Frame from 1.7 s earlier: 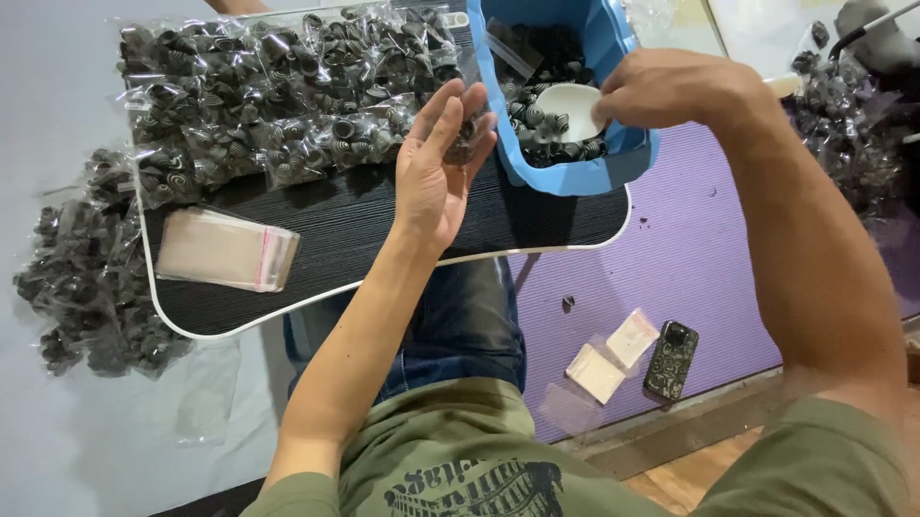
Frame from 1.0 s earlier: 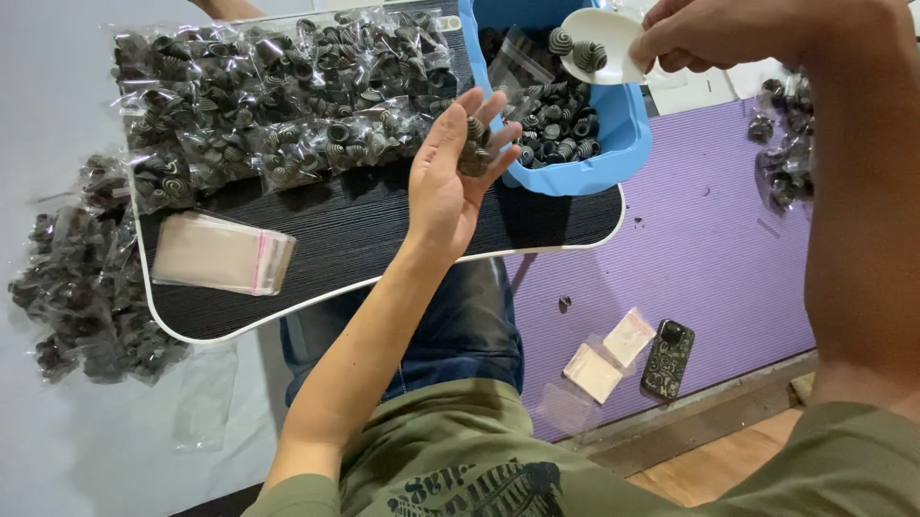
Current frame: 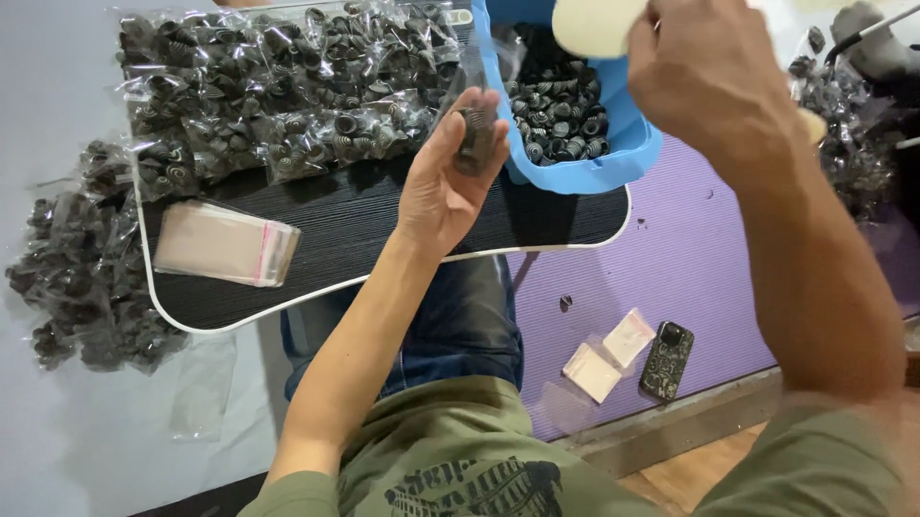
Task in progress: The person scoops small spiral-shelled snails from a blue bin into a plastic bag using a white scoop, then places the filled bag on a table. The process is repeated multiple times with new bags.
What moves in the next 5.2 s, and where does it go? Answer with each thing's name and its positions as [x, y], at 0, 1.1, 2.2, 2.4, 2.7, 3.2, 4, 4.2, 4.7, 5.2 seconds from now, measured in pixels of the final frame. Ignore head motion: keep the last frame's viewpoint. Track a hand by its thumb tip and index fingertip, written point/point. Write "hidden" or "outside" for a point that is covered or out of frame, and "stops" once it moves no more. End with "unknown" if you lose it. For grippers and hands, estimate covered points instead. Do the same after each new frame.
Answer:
white plastic scoop: [598, 24] [540, 66] stops
small clear plastic bag: [476, 115] [415, 152] [413, 165] [415, 162] [410, 163] [407, 164] [409, 166] [405, 165] [410, 166] [323, 95]
left hand: [454, 119]/[474, 96] [390, 148]/[403, 138] [405, 146]/[405, 135] [416, 153]/[408, 138] [398, 143]/[398, 130] [395, 144]/[395, 131] [378, 158]/[393, 161] [369, 163]/[390, 157] [430, 186]/[397, 151] [320, 119]/[305, 98]
right hand: [625, 35]/[631, 64] [431, 174]/[438, 133] [415, 146]/[419, 145] [413, 150]/[420, 147] [415, 147]/[417, 136] [419, 141]/[413, 131] [440, 160]/[430, 165] [440, 161]/[429, 167] [429, 167]/[405, 151] [428, 156]/[411, 138]

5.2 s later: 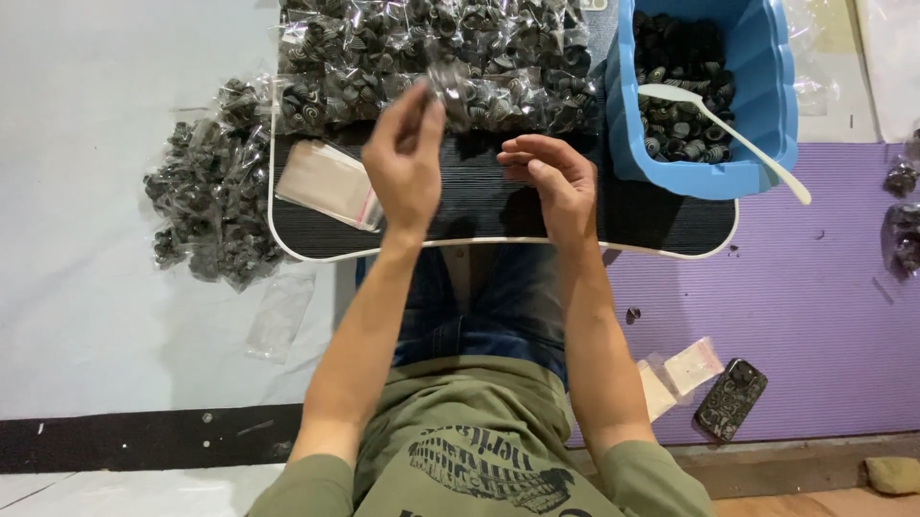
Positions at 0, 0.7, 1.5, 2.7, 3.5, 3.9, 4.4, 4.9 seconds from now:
small clear plastic bag: [444, 86] [391, 50] [380, 46] [380, 46] [380, 46] [380, 46] hidden hidden
small clear plastic bag: hidden [322, 177] [347, 188] [495, 191] [497, 183] [514, 203] [591, 220] [612, 204]
left hand: [434, 108]/[423, 86] [417, 40]/[399, 39] [346, 176]/[329, 158] [499, 179]/[487, 131] [501, 186]/[491, 157] [512, 207]/[502, 176] [594, 238]/[592, 184] [609, 227]/[617, 175]
right hand: [530, 162]/[516, 141] [523, 168]/[508, 148] [515, 170]/[503, 148] [493, 177]/[491, 168] [514, 170]/[504, 162] [567, 233]/[566, 207] [615, 230]/[629, 204] [662, 194]/[673, 174]

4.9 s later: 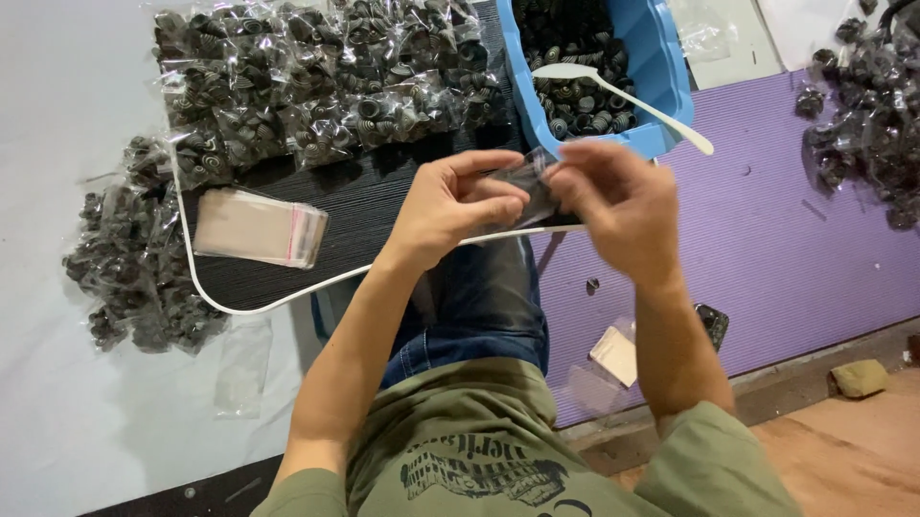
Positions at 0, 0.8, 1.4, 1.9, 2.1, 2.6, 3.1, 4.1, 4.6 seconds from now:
white plastic scoop: [576, 72] [612, 43] [583, 77] [576, 89] [590, 73] [630, 48] [636, 45] [611, 67] [580, 96]
small clear plastic bag: [519, 184] [485, 118] [510, 100] [520, 108] [523, 86] [537, 66] stops
left hand: [520, 207]/[519, 154] [505, 140]/[477, 69] [512, 121]/[475, 45] [510, 106]/[496, 55] [517, 98]/[497, 50] [519, 88]/[496, 23] [523, 79]/[499, 37] stops
right hand: [560, 165]/[566, 143] [658, 51]/[660, 55] [611, 73]/[632, 73] [598, 84]/[604, 100] [620, 77]/[620, 96] [659, 60]/[662, 75] [669, 56]/[669, 79] [647, 77]/[651, 96] [619, 83]/[622, 98]

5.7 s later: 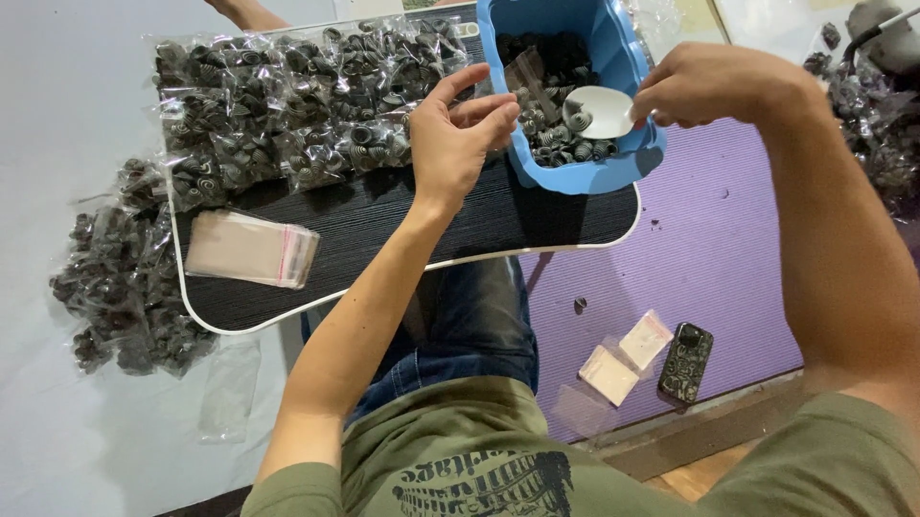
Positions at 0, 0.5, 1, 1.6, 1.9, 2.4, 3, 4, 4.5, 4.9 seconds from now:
white plastic scoop: [602, 112] [602, 89] [588, 92] [577, 94] [577, 82] [579, 56] [658, 26] [580, 94] [548, 118] [595, 87]
small clear plastic bag: [522, 92] [535, 106] [536, 115] [532, 124] [532, 124] [536, 119] [559, 97] [491, 87] [497, 77] [499, 82]
left hand: [517, 110]/[490, 68] [538, 122]/[507, 72] [542, 128]/[513, 77] [545, 128]/[518, 79] [544, 126]/[522, 79] [537, 121]/[530, 82] [539, 121]/[539, 71] [453, 105]/[456, 93] [461, 100]/[466, 85] [455, 96]/[463, 85]
right hand: [632, 116]/[640, 130] [636, 95]/[645, 115] [625, 90]/[628, 110] [624, 88]/[629, 110] [626, 77]/[627, 95] [621, 57]/[634, 69] [610, 24]/[623, 37] [592, 88]/[623, 95] [561, 125]/[579, 127] [616, 97]/[626, 107]

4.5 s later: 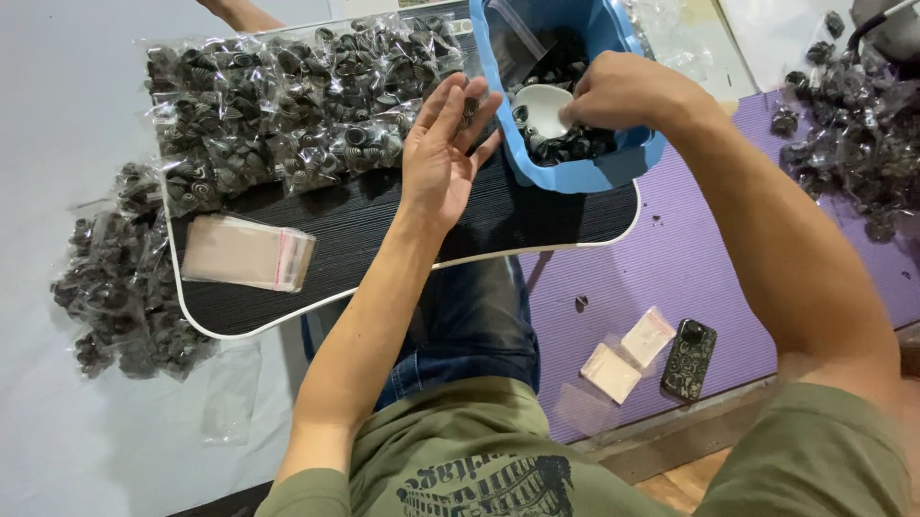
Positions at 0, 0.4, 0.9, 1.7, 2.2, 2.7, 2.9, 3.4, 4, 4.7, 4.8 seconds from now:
white plastic scoop: [546, 111] [593, 78] [613, 28] [573, 23] [567, 90] [546, 117] [560, 103] [610, 25] [565, 23] [558, 17] [552, 9]
small clear plastic bag: [493, 69] [496, 74] [513, 79] [513, 94] [482, 91] [486, 88] [488, 87] [496, 91] [513, 92] [518, 110] [518, 117]
left hand: [457, 93]/[461, 79] [451, 90]/[459, 78] [468, 94]/[481, 81] [482, 98]/[496, 86] [447, 97]/[455, 89] [449, 94]/[459, 83] [447, 94]/[460, 83] [453, 97]/[469, 88] [470, 96]/[488, 83] [493, 118]/[497, 73] [495, 125]/[500, 79]
right hand: [560, 117]/[578, 119] [614, 88]/[625, 98] [638, 53]/[659, 57] [604, 23]/[640, 54] [593, 87]/[611, 88] [564, 120]/[578, 122] [578, 107]/[591, 109] [642, 48]/[659, 56] [609, 14]/[641, 50] [533, 67]/[595, 91] [532, 63]/[593, 88]

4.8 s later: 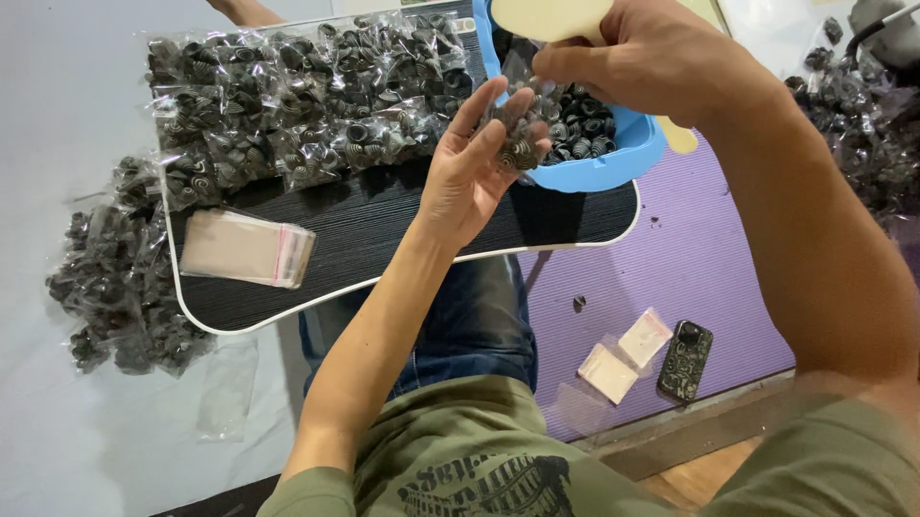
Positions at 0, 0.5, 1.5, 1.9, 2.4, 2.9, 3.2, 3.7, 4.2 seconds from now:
white plastic scoop: [555, 16] [563, 52] [546, 108] [603, 68] [580, 39] [579, 20] [555, 92] [563, 75] [563, 75]
small clear plastic bag: [519, 122] [461, 121] [484, 109] [491, 110] [502, 110] [473, 122] [448, 134] [423, 171] [432, 161]
left hand: [496, 129]/[501, 84] [452, 124]/[446, 111] [458, 108]/[461, 90] [463, 107]/[466, 90] [479, 113]/[480, 87] [446, 113]/[454, 101] [420, 134]/[426, 122] [394, 170]/[399, 162] [432, 164]/[414, 146]
right hand: [534, 69]/[595, 94] [584, 44]/[600, 59] [564, 104]/[574, 115] [625, 72]/[635, 86] [608, 34]/[629, 55] [616, 20]/[620, 22] [574, 99]/[590, 89] [451, 201]/[458, 168] [434, 155]/[434, 162]

